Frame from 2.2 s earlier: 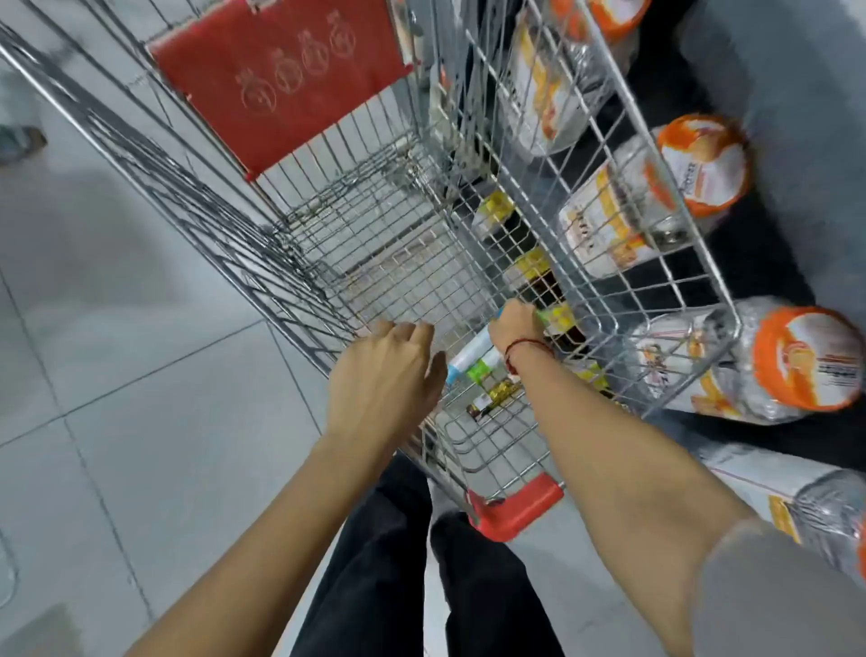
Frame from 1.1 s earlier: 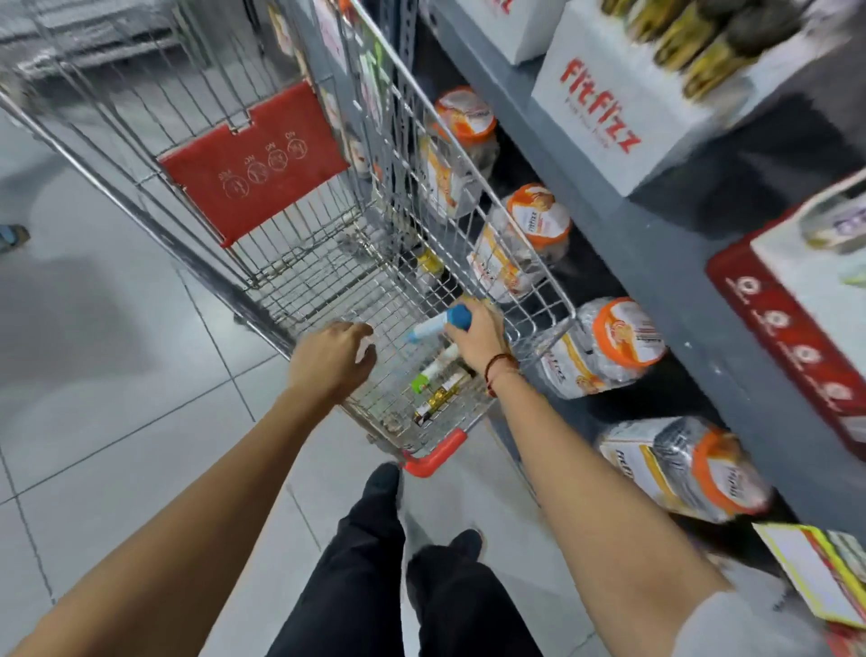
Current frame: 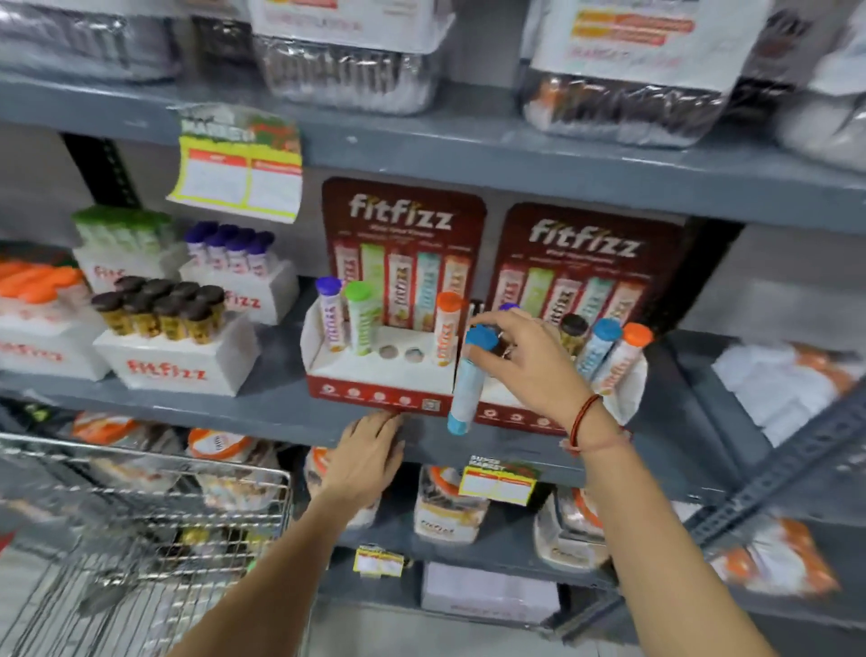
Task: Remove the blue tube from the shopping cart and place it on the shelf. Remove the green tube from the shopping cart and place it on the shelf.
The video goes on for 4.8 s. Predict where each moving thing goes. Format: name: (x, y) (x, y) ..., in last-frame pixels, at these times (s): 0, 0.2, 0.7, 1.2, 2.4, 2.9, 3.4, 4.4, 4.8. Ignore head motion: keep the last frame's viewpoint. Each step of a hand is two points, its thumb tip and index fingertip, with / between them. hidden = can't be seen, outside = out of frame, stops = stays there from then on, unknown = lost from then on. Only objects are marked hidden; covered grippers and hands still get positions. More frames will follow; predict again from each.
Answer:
blue-capped tube: (470, 381) (487, 378) (447, 360) (423, 331) (416, 317) (412, 329) stops
green-capped tube: (238, 628) (238, 628) (238, 628) (238, 628) (238, 628) (238, 628) (238, 628) (257, 611) (218, 630)
left hand: (400, 445)/(399, 423) (408, 444)/(395, 432) (401, 450)/(395, 426) (386, 459)/(388, 421) (385, 455)/(386, 416) (378, 451)/(378, 420) (181, 574)/(175, 559) outside outside
right hand: (464, 347)/(465, 325) (487, 347)/(477, 322) (448, 310)/(456, 311) (426, 309)/(423, 282) (412, 291)/(423, 280) (394, 301)/(407, 280) (203, 477)/(214, 474) (243, 580)/(257, 565) (204, 606)/(209, 593)

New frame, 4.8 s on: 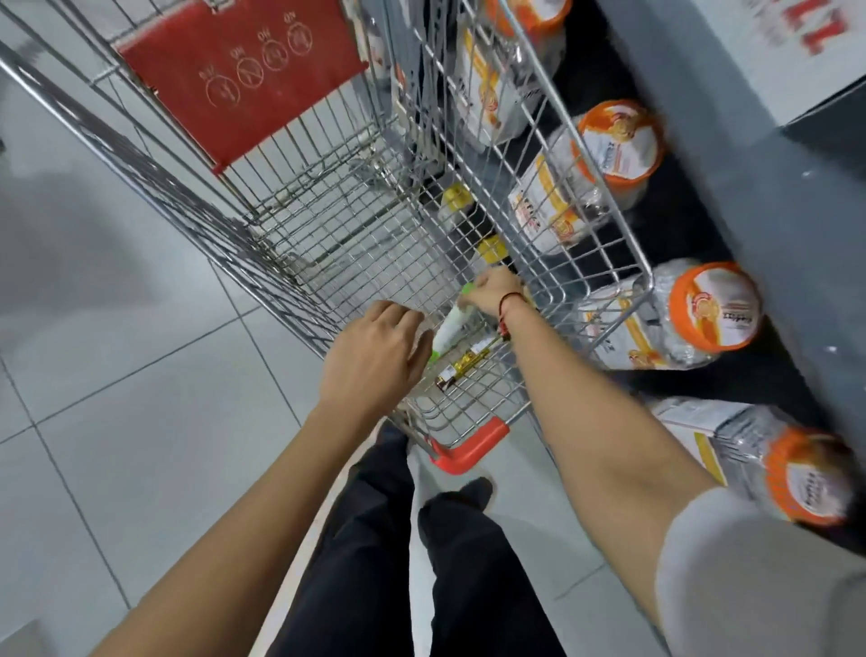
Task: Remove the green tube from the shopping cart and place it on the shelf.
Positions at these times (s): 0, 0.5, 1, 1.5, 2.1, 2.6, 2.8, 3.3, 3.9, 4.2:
green-capped tube: (452, 324) (607, 304) outside outside outside outside outside outside outside hidden
left hand: (429, 331)/(414, 326) (480, 328)/(479, 306) outside outside outside (843, 498)/outside (846, 495)/outside (843, 492)/outside (855, 499)/outside (853, 438)/outside
right hand: (460, 300)/(470, 294) (622, 300)/(625, 268) outside outside unknown

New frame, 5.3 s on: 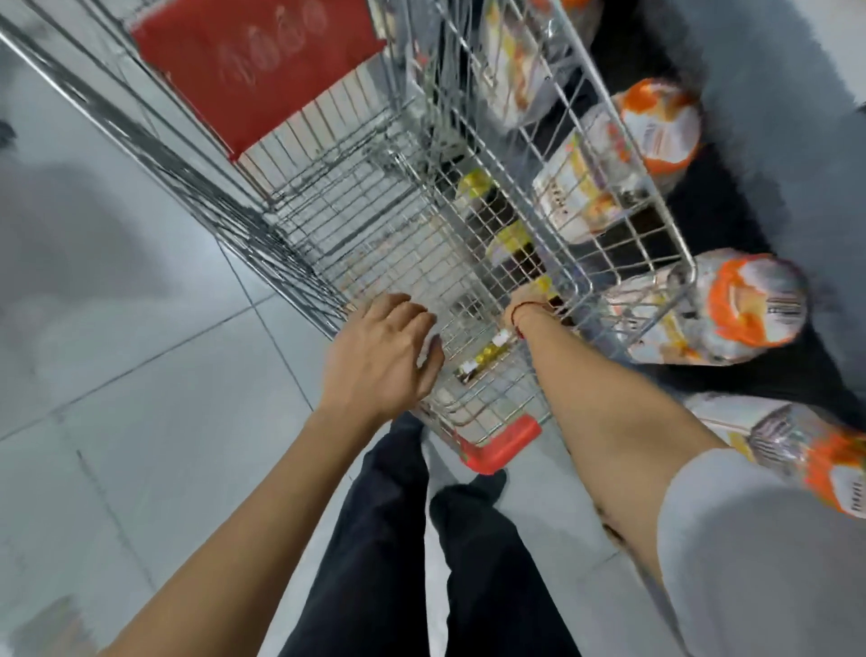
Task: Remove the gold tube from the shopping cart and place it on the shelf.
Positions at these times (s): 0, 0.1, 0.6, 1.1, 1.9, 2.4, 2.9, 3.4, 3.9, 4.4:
gold tube with dark cap: (486, 355) (486, 355) (472, 359) (460, 363) hidden hidden hidden hidden hidden hidden
left hand: (435, 340)/(418, 334) (434, 340)/(419, 336) (437, 336)/(421, 338) (438, 337)/(423, 340) (516, 329)/(518, 302) outside outside outside outside outside

